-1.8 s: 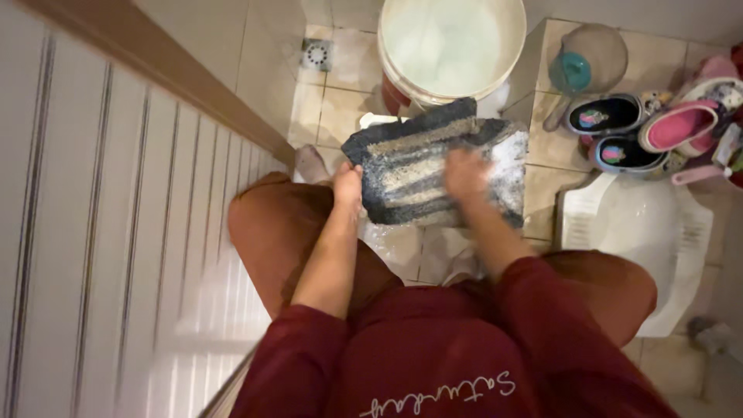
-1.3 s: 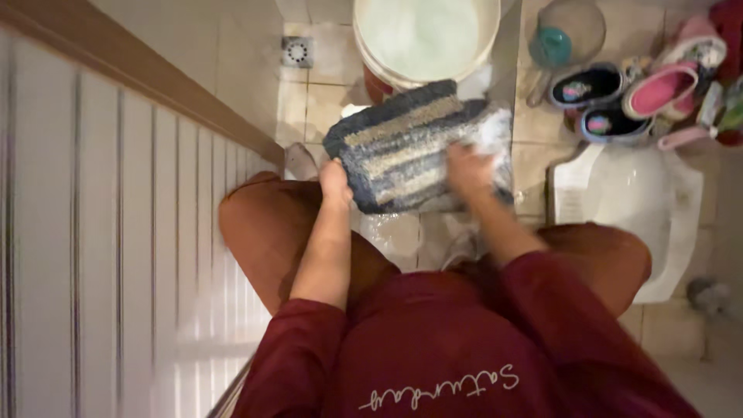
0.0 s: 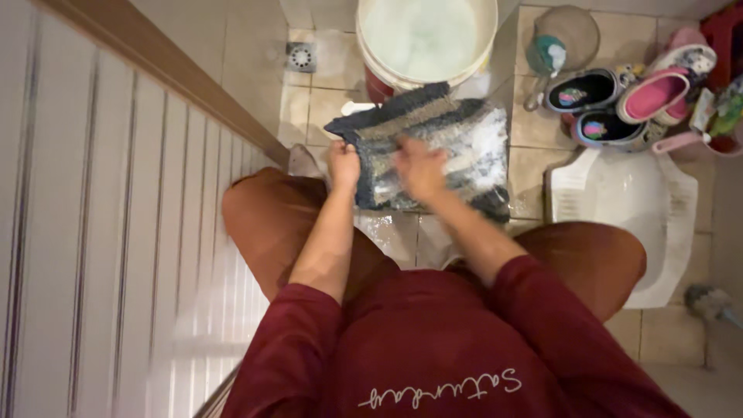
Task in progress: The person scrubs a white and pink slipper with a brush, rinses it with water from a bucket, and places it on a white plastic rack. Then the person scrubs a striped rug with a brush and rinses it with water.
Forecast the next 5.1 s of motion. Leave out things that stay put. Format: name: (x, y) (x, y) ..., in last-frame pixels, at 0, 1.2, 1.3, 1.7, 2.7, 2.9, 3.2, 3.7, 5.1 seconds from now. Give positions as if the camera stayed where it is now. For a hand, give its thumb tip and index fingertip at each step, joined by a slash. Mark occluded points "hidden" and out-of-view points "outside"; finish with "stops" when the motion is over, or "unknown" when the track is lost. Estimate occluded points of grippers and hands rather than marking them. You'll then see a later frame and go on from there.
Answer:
striped rug: (424, 151) (411, 156) (412, 156) (440, 160) (466, 148) (458, 144) (415, 151) (420, 163) (425, 159)
dark scrub brush: (411, 151) (439, 147) (474, 128) (403, 126) (549, 115) (561, 107) (467, 107) (469, 149) (384, 146)
left hand: (347, 146)/(346, 145) (336, 157)/(335, 156) (338, 157)/(335, 156) (369, 155)/(360, 154) (422, 126)/(421, 100) (400, 106)/(397, 78) (353, 116)/(342, 103) (376, 172)/(353, 152) (365, 178)/(341, 167)
right hand: (400, 159)/(402, 145) (427, 149)/(432, 135) (456, 136)/(464, 123) (396, 129)/(411, 110) (538, 135)/(554, 95) (545, 130)/(564, 89) (460, 129)/(470, 95) (455, 145)/(471, 125) (385, 156)/(377, 142)

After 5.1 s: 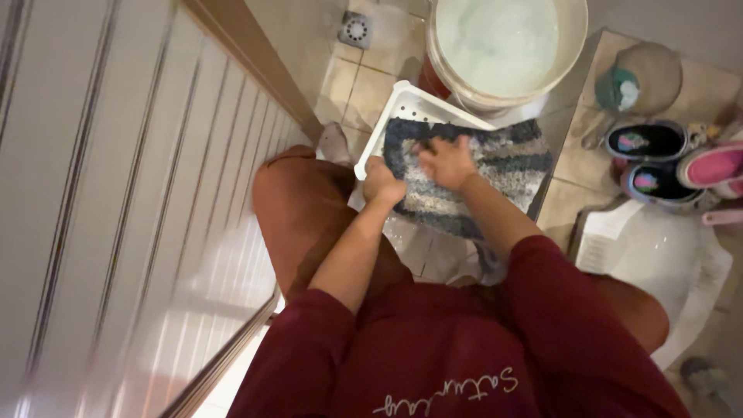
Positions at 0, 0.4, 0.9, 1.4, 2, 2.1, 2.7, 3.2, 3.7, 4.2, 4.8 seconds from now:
striped rug: (470, 174) (468, 174) (466, 170) (467, 172) (468, 172) (460, 172) (474, 180) (459, 180) (471, 188) (472, 201) (451, 145)
dark scrub brush: (430, 151) (413, 149) (406, 146) (414, 113) (405, 156) (403, 119) (410, 163) (529, 151) (522, 152) (534, 162) (536, 111)
left hand: (402, 179)/(380, 162) (397, 170)/(350, 131) (390, 160)/(365, 137) (396, 172)/(370, 146) (394, 163)/(367, 141) (396, 168)/(369, 144) (401, 177)/(371, 149) (407, 164)/(394, 126) (448, 146)/(436, 136) (508, 162)/(498, 141) (383, 106)/(375, 101)
right hand: (428, 161)/(424, 145) (408, 162)/(400, 148) (406, 158)/(391, 143) (411, 139)/(398, 122) (401, 156)/(403, 151) (407, 143)/(395, 135) (410, 167)/(403, 156) (513, 154)/(536, 141) (513, 157)/(533, 135) (519, 177)/(534, 141) (525, 133)/(545, 93)

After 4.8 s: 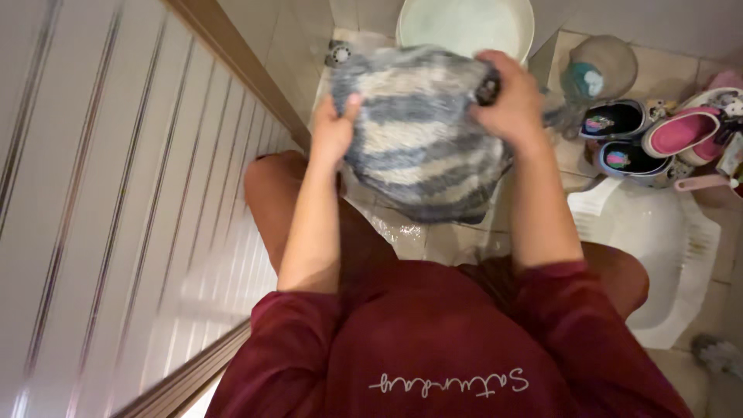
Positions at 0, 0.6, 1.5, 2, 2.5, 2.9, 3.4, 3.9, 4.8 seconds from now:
striped rug: (420, 130) (436, 155) (436, 175) (459, 165) (419, 161) (443, 162) (469, 152) (449, 157) (455, 153)
dark scrub brush: (488, 88) (507, 212) (554, 178) (545, 174) (504, 193) (529, 200) (582, 165) (535, 185) (545, 148)
left hand: (357, 103)/(350, 102) (370, 136)/(347, 110) (352, 173)/(340, 157) (419, 124)/(411, 127) (345, 153)/(339, 150) (393, 157)/(375, 157) (388, 144)/(380, 141) (381, 150)/(371, 153) (377, 144)/(366, 140)
right hand: (481, 109)/(491, 72) (500, 180)/(497, 191) (554, 154)/(561, 148) (544, 146)/(552, 132) (500, 170)/(502, 165) (520, 174)/(511, 169) (575, 142)/(561, 111) (525, 174)/(520, 158) (534, 144)/(536, 115)

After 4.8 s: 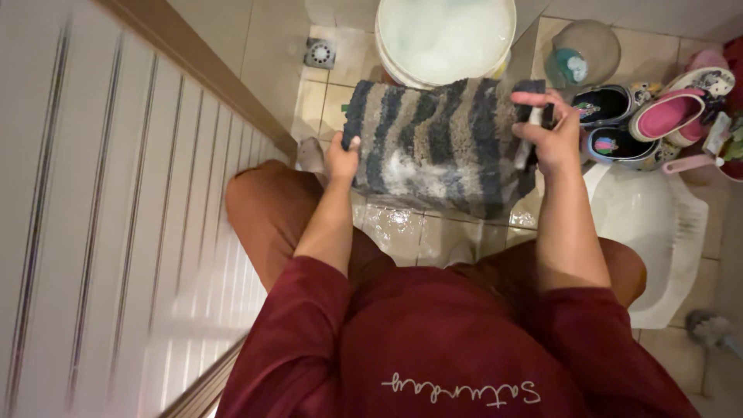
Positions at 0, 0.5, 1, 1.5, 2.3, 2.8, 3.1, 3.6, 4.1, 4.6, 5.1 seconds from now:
striped rug: (439, 145) (430, 147) (425, 155) (433, 157) (442, 161) (439, 158) (446, 158) (439, 156) (432, 161) (422, 160) (421, 159)
dark scrub brush: (529, 137) (516, 168) (510, 165) (383, 181) (406, 174) (414, 171) (470, 147) (436, 156) (461, 118) (448, 88) (434, 59)
left hand: (358, 139)/(347, 136) (359, 158)/(343, 146) (356, 165)/(342, 150) (362, 171)/(360, 140) (375, 174)/(374, 150) (401, 190)/(383, 155) (403, 189)/(388, 156) (390, 169)/(383, 147) (376, 152)/(376, 132) (373, 152)/(375, 129) (373, 172)/(370, 137)
right hand: (518, 133)/(519, 103) (508, 147)/(506, 141) (502, 150)/(516, 151) (378, 184)/(386, 165) (410, 171)/(413, 158) (421, 168)/(422, 160) (449, 147)/(454, 138) (427, 158)/(427, 150) (455, 105)/(466, 94) (417, 60)/(415, 68) (431, 56)/(431, 46)

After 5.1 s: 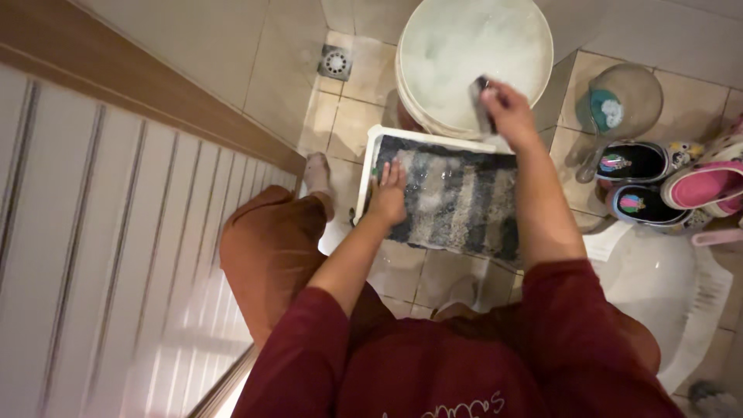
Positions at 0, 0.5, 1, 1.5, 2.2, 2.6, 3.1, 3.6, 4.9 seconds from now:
striped rug: (449, 200) (448, 209) (462, 207) (471, 206) (471, 215) (474, 217) (471, 211) stops
dark scrub brush: (484, 102) (452, 155) (414, 192) (432, 201) (426, 209) (426, 216) (447, 198) (482, 184) (509, 184)
left hand: (398, 204)/(400, 168) (406, 216)/(390, 193) (420, 227)/(394, 204) (434, 244)/(405, 209) (432, 247)/(404, 209) (433, 247)/(408, 209) (429, 245)/(403, 208) (434, 244)/(409, 206) (435, 245)/(410, 208)
right hand: (481, 99)/(483, 86) (451, 154)/(447, 136) (405, 205)/(398, 184) (434, 209)/(426, 193) (431, 214)/(427, 196) (431, 218)/(430, 203) (458, 198)/(452, 191) (469, 192)/(470, 176) (490, 191)/(491, 179)

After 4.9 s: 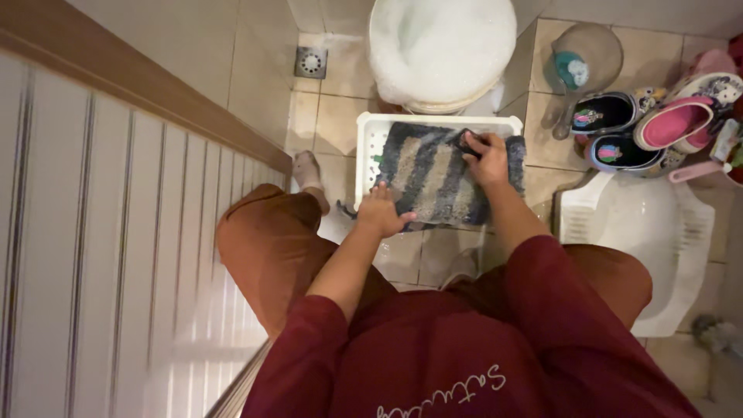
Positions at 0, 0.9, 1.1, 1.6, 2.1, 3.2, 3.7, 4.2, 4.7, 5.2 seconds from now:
striped rug: (447, 176) (444, 170) (428, 168) (430, 168) (432, 157) (438, 194) (436, 186) (434, 193) (441, 201) (444, 198)
dark scrub brush: (472, 145) (437, 135) (456, 73) outside outside (438, 178) (444, 168) (447, 167) (386, 167) (388, 159)
left hand: (415, 216)/(385, 187) (414, 205)/(384, 180) (401, 142)/(381, 141) (387, 83)/(384, 78) (389, 129)/(376, 128) (386, 181)/(386, 176) (380, 174)/(374, 165) (380, 176)/(382, 165) (387, 171)/(388, 155) (387, 178)/(390, 157)
right hand: (457, 156)/(455, 144) (434, 146)/(434, 121) (459, 64)/(456, 49) outside outside (423, 181)/(427, 165) (431, 171)/(437, 156) (436, 168)/(442, 156) (396, 166)/(399, 144) (390, 170)/(390, 147)

